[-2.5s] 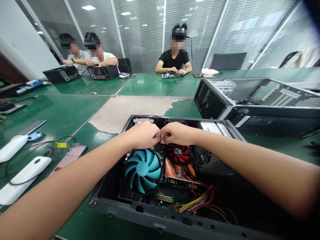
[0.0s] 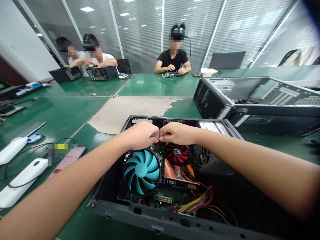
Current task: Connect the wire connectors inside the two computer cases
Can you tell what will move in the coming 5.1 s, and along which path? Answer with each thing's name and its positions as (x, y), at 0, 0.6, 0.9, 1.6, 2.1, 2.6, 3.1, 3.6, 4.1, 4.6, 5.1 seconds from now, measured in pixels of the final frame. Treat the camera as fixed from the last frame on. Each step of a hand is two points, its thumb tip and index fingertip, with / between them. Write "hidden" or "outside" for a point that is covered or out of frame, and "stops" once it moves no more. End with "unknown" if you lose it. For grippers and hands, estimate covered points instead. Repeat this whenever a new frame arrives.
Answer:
left hand: (155, 140)/(156, 141) (153, 144)/(156, 148) (154, 146)/(155, 146) (153, 145)/(153, 143) (154, 146)/(152, 143) (154, 140)/(154, 147) (154, 143)/(155, 143) (156, 137)/(153, 137) (155, 134)/(154, 136) (156, 136)/(155, 137) (154, 133)/(152, 135)

